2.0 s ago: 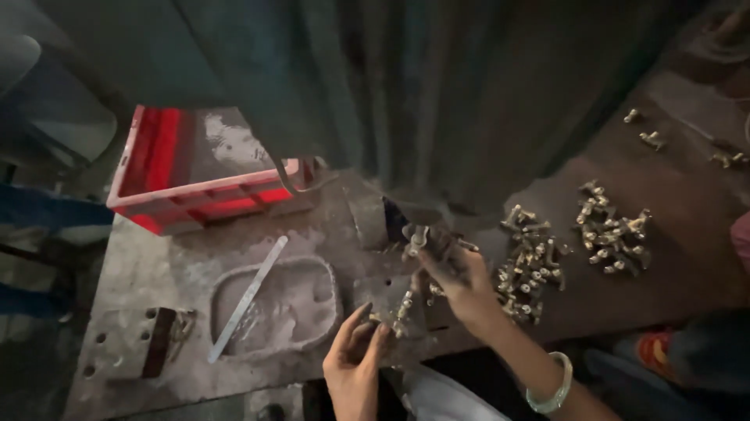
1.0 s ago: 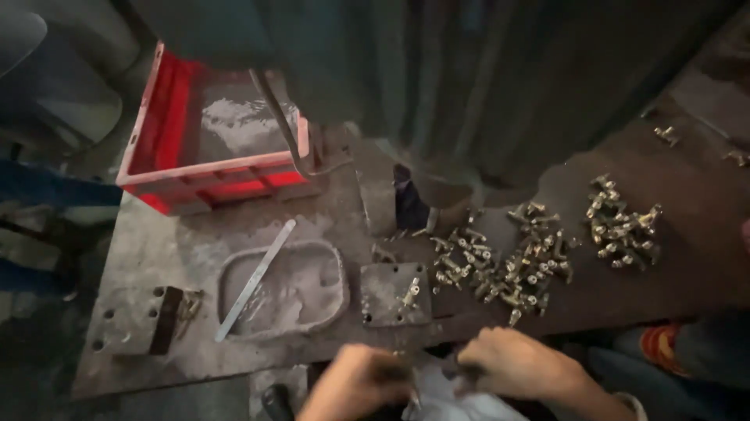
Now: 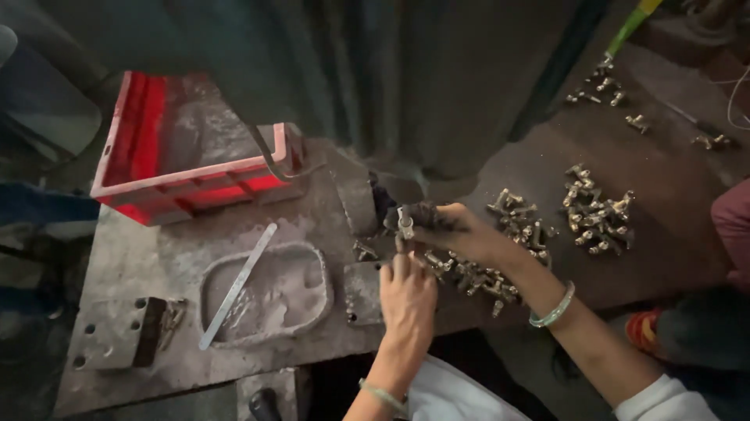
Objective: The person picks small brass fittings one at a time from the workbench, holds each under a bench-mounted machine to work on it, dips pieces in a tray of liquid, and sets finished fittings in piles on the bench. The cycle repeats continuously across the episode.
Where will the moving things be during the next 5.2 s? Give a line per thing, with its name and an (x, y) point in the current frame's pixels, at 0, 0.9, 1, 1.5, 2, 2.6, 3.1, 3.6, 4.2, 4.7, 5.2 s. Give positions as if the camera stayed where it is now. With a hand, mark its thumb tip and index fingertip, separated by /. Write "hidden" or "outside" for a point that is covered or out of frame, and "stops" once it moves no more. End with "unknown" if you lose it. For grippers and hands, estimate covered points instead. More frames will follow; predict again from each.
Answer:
brass tap fitting: (366, 249) (366, 249) (366, 249) (366, 249) (366, 249) (366, 249) (366, 249) (372, 274) (380, 303) (363, 269) (366, 293)
brass tap fitting: (404, 225) (400, 229) (401, 230) (403, 227) (394, 231) (390, 235) (393, 232) (397, 235) (391, 226) (393, 233) (400, 282)
brass tap fitting: hidden (405, 308) (393, 303) (366, 300) stops
left hand: (425, 281)/(422, 270) (392, 323)/(394, 290) (383, 319)/(381, 295) (425, 322)/(421, 311) (305, 299)/(306, 285) (346, 330)/(342, 320) (379, 325)/(370, 316) (352, 263)/(357, 259) (374, 315)/(382, 301) (352, 299)/(324, 264) (367, 297)/(367, 274)
right hand: (414, 238)/(402, 234) (410, 243)/(398, 236) (409, 243)/(396, 235) (408, 245)/(398, 236) (404, 241)/(391, 231) (405, 242)/(394, 235) (405, 241)/(395, 233) (406, 244)/(396, 239) (402, 241)/(392, 236) (404, 243)/(395, 240) (416, 299)/(409, 285)

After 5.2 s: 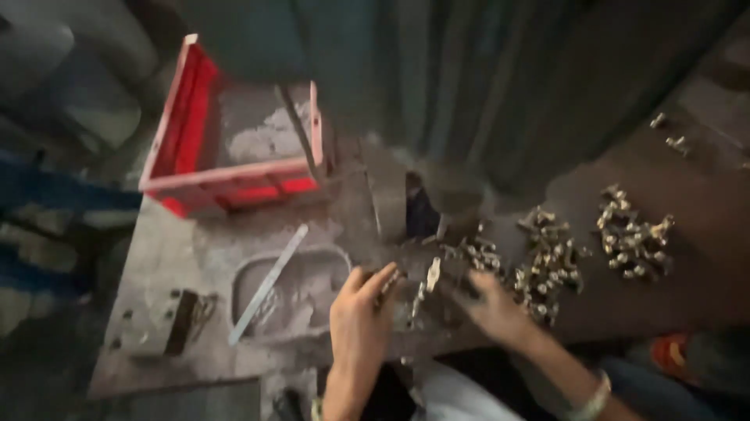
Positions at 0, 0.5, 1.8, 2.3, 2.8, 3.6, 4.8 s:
brass tap fitting: (390, 283) (385, 265) stops
brass tap fitting: (434, 275) (231, 134) hidden hidden hidden hidden hidden
brass tap fitting: (417, 304) (410, 296) (490, 213) (486, 204) (487, 206) (464, 211) (429, 224)
left hand: (397, 287)/(398, 264) (333, 276)/(330, 256) (526, 213)/(524, 205) (462, 293)/(464, 284) (505, 269)/(501, 254) (455, 316)/(454, 301) (402, 323)/(396, 310)
right hand: (442, 293)/(436, 279) (445, 301)/(430, 283) (422, 221)/(428, 227) (418, 223)/(433, 230) (416, 212)/(422, 216) (408, 207)/(418, 219) (404, 210)/(410, 223)

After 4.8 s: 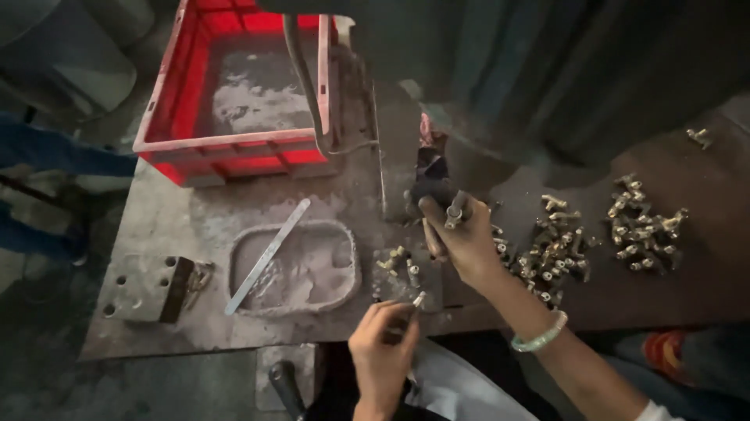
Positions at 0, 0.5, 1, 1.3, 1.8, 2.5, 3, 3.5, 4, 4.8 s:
brass tap fitting: (391, 260) (391, 260) (408, 252) (397, 278) (418, 243) (408, 257) stops
brass tap fitting: (454, 215) (461, 212) (469, 209) (464, 208) (454, 237) (262, 95) hidden hidden hidden hidden
brass tap fitting: (412, 272) (412, 272) (412, 272) (412, 272) (412, 272) (433, 270) (459, 221) (468, 213) (470, 211) (472, 209)
left hand: (410, 315)/(405, 301) (420, 297)/(411, 284) (406, 267)/(404, 245) (402, 287)/(389, 261) (418, 244)/(426, 218) (350, 268)/(349, 238) (450, 248)/(421, 207) (523, 289)/(522, 257) (537, 252)/(528, 240) (424, 296)/(428, 264)
right hand: (422, 200)/(427, 213) (429, 196)/(444, 218) (434, 192)/(446, 218) (433, 192)/(443, 214) (445, 239)/(448, 216) (451, 280)/(449, 271) (433, 219)/(432, 213) (431, 201)/(440, 206) (437, 225)/(438, 201) (429, 222)/(438, 234)

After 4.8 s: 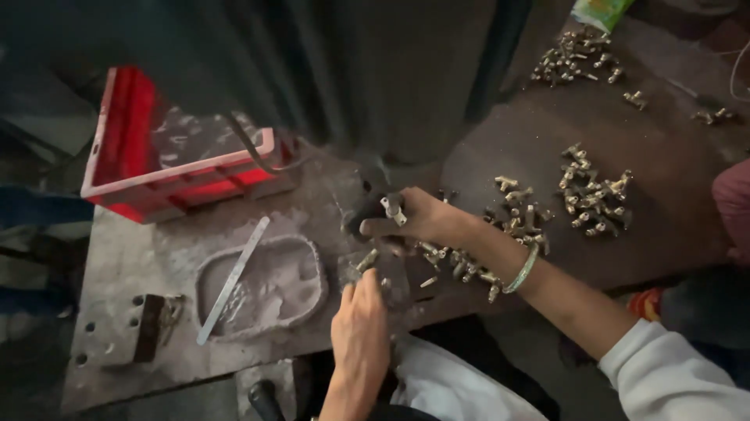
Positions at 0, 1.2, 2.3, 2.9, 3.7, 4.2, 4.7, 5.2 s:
brass tap fitting: (367, 261) (367, 261) (367, 250) (367, 296) (370, 268) (367, 259) stops
brass tap fitting: (394, 212) (371, 225) (372, 210) (370, 212) (401, 255) hidden hidden hidden
brass tap fitting: (386, 284) (349, 284) (349, 284) (349, 284) (349, 284) (357, 291) (361, 229) (395, 185)
left hand: (378, 301)/(376, 270) (291, 286)/(292, 275) (353, 280)/(351, 256) (354, 301)/(339, 282) (360, 277)/(356, 247) (293, 282)/(289, 262) (377, 249)/(342, 216) (464, 273)/(467, 243)
right hand: (361, 230)/(374, 240) (360, 209)/(366, 216) (357, 209)/(361, 219) (354, 202)/(361, 215) (406, 264)/(398, 246) (415, 284)/(406, 275) (369, 236)/(368, 218) (370, 194)/(382, 198)

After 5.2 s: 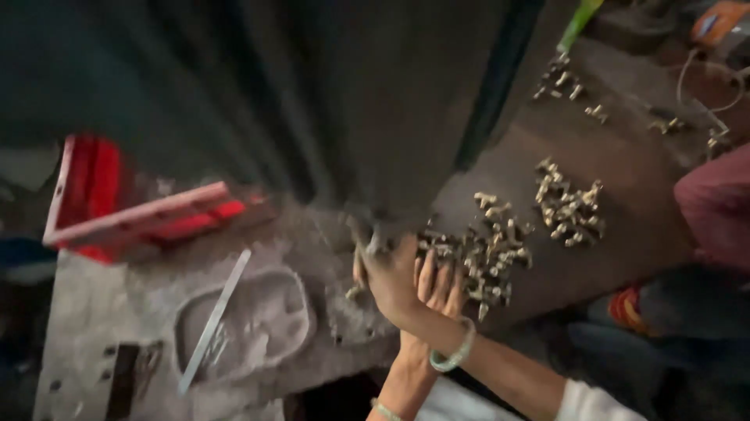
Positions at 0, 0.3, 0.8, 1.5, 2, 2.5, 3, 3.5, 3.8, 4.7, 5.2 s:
brass tap fitting: (355, 290) (355, 290) (355, 290) (355, 290) (355, 290) (355, 290) (355, 290) (355, 290) (354, 285) (353, 250) (339, 293)
brass tap fitting: (376, 244) (381, 253) (387, 266) (357, 282) (348, 280) (297, 293) (285, 293) (308, 292) (311, 297) (337, 270) (327, 348)
brass tap fitting: hidden hidden (432, 333) (387, 327) (359, 324) stops
left hand: (449, 303)/(450, 273) (471, 247)/(475, 223) (428, 335)/(431, 325) (389, 324)/(387, 303) (302, 338)/(308, 318) (278, 320)/(279, 309) (338, 372)/(328, 360) (324, 337)/(316, 327) (340, 309)/(341, 286) (319, 304)/(294, 277) (365, 347)/(358, 324)
right hand: (351, 234)/(363, 237) (358, 254)/(365, 231) (350, 276)/(378, 282) (337, 267)/(354, 274) (343, 244)/(353, 254) (341, 245)/(349, 256) (338, 243)/(342, 249) (342, 238)/(351, 249) (342, 239)/(358, 256) (371, 240)/(361, 246) (407, 346)/(388, 318)

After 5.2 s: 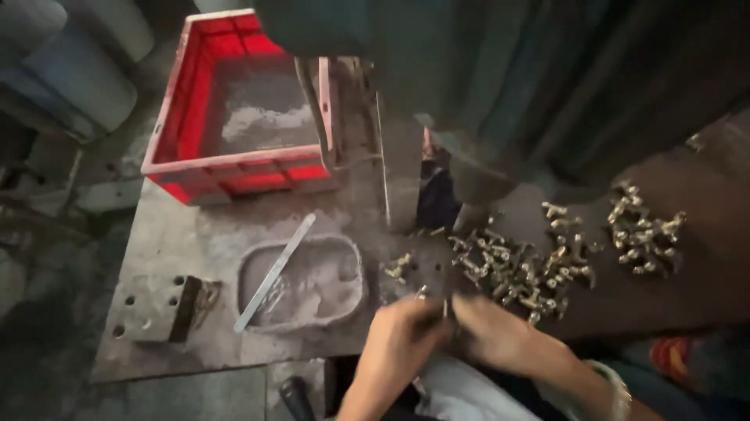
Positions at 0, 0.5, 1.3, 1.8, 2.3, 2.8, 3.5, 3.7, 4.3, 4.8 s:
brass tap fitting: (422, 292) (422, 285) (471, 227) (457, 225) (456, 231) (449, 233) (452, 223) (450, 219) (457, 217) (450, 218)
brass tap fitting: hidden hidden hidden hidden hidden hidden (470, 339) (460, 348) (470, 374) (425, 380)
left hand: (431, 324)/(427, 301) (429, 297)/(414, 277) (439, 313)/(427, 283) (471, 340)/(467, 303) (507, 253)/(511, 238) (504, 258)/(489, 237) (462, 344)/(464, 325) (455, 356)/(455, 335) (461, 382)/(462, 361) (415, 388)/(421, 368)
right hand: (460, 334)/(447, 302) (440, 302)/(438, 283) (446, 228)/(448, 223) (436, 221)/(444, 235) (432, 221)/(440, 232) (431, 224)/(432, 226) (421, 226)/(428, 235) (420, 224)/(427, 234) (424, 216)/(432, 224) (421, 205)/(433, 208)

